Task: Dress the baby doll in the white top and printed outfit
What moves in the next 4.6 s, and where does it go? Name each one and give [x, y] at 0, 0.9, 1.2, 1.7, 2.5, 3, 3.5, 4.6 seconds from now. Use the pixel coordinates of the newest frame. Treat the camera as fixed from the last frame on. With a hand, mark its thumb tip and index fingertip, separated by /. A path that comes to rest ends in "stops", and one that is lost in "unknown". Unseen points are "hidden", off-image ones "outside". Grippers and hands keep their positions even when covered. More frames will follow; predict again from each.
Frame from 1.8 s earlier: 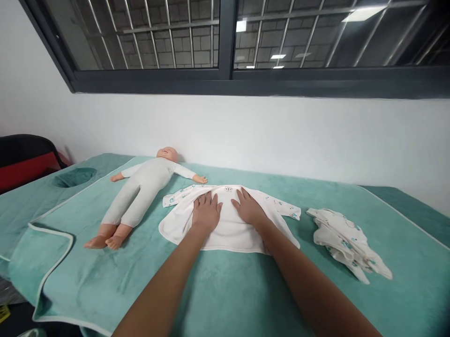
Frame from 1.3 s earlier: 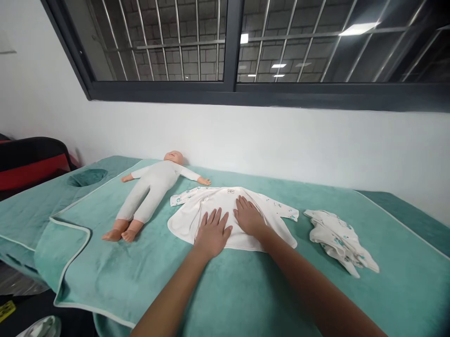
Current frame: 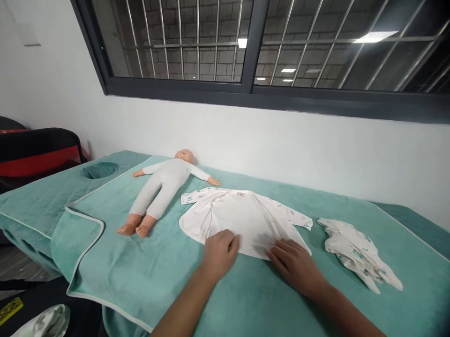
left hand: [234, 233]/[231, 246] [186, 195]/[181, 188] [197, 199]/[199, 196] [198, 200]/[199, 198] [193, 203]/[190, 197] stops
right hand: [267, 252]/[270, 262] [214, 206]/[216, 197] [213, 206]/[215, 196] [223, 195]/[220, 194] [290, 213]/[290, 210] [307, 207]/[310, 205] [299, 205]/[297, 197] [282, 207]/[279, 198]

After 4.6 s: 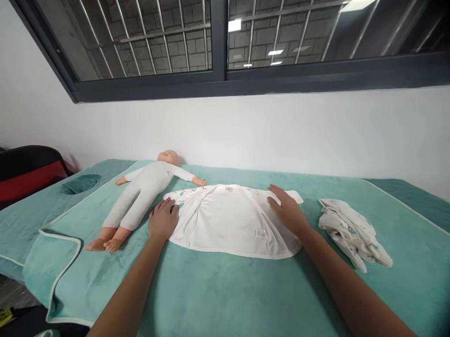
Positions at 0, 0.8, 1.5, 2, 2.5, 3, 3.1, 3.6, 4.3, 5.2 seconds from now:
left hand: [175, 206]/[175, 201] [160, 202]/[163, 199] [160, 203]/[164, 202] [160, 203]/[166, 204] stops
right hand: [269, 199]/[266, 190] [196, 225]/[204, 206] [194, 252]/[191, 237] [190, 255]/[181, 255] [197, 212]/[205, 200] [176, 248]/[186, 221] [173, 260]/[183, 227] [214, 207]/[222, 196] [226, 220]/[235, 205] [189, 219]/[199, 202]

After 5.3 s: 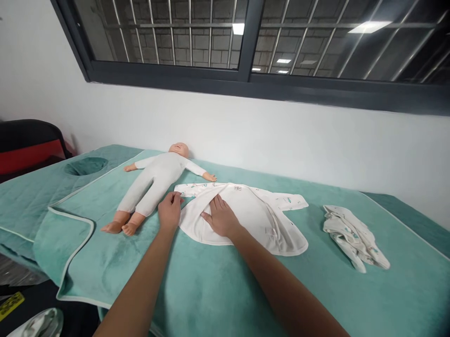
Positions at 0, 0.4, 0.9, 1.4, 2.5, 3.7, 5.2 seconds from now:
right hand: [202, 214]/[211, 198] [200, 218]/[209, 200] [200, 217]/[209, 200] [200, 218]/[208, 200] [201, 216]/[208, 200] [244, 202]/[250, 193] [228, 225]/[235, 209]

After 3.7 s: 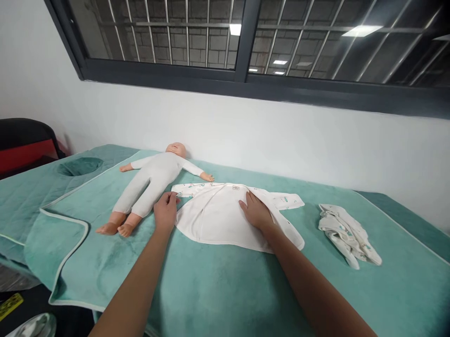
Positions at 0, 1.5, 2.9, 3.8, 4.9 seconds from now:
baby doll: [161, 170] [161, 170] [162, 170] [235, 187] [241, 201]
white printed baby top: [236, 217] [236, 217] [216, 199] [216, 199] [215, 226]
left hand: [175, 194]/[178, 196] [174, 196]/[178, 198] [145, 170]/[154, 181] [223, 201]/[224, 193] [219, 200]/[226, 197]
right hand: [241, 201]/[248, 193] [226, 225]/[233, 209] [176, 152]/[176, 159] [235, 154]/[227, 161] [198, 193]/[200, 192]

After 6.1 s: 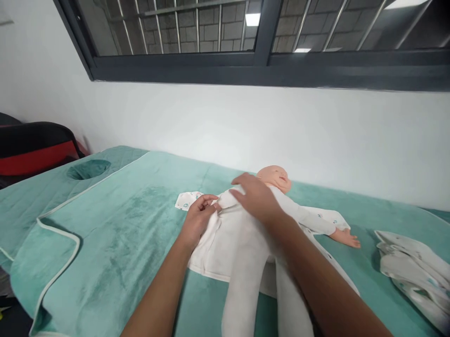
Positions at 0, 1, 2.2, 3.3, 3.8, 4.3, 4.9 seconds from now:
baby doll: [264, 232] [251, 231] [254, 243] stops
white printed baby top: [219, 242] [296, 259] [233, 238] [241, 235] stops
left hand: [219, 204]/[218, 200] [236, 190]/[232, 197] [225, 276]/[234, 278] [252, 282]/[269, 267] [215, 286]/[232, 261] [214, 280]/[215, 289] [182, 230]/[190, 218]
right hand: [237, 188]/[236, 187] [262, 192]/[259, 205] [234, 202]/[237, 199] [243, 196]/[236, 194] [258, 194]/[248, 188] [254, 198]/[243, 197] [255, 199]/[243, 197]

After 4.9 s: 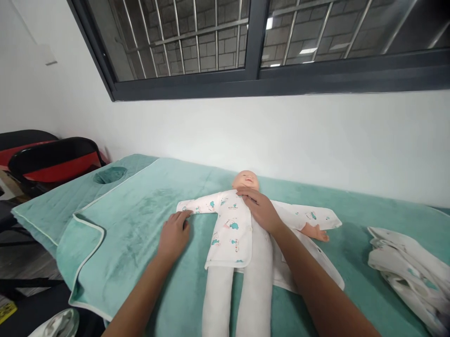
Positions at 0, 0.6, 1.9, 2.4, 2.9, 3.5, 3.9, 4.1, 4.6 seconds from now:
baby doll: [243, 236] [243, 236] [242, 230] [234, 223] [245, 228] stops
white printed baby top: [234, 229] [234, 229] [278, 250] [288, 240] [281, 239] [257, 215] [255, 219] [254, 220] [247, 221]
left hand: [185, 224]/[192, 214] [183, 220]/[189, 216] [283, 211]/[291, 211] [277, 207]/[277, 206] [278, 204]/[278, 205] [250, 192]/[253, 183] [246, 198]/[248, 188] [244, 201]/[252, 192] [219, 258]/[230, 241]
right hand: [245, 196]/[236, 195] [303, 212]/[296, 209] [286, 216]/[285, 210] [322, 203]/[311, 209] [293, 223]/[281, 201] [262, 255]/[249, 229] [253, 260]/[252, 268] [248, 269]/[244, 278] [270, 270]/[275, 276]

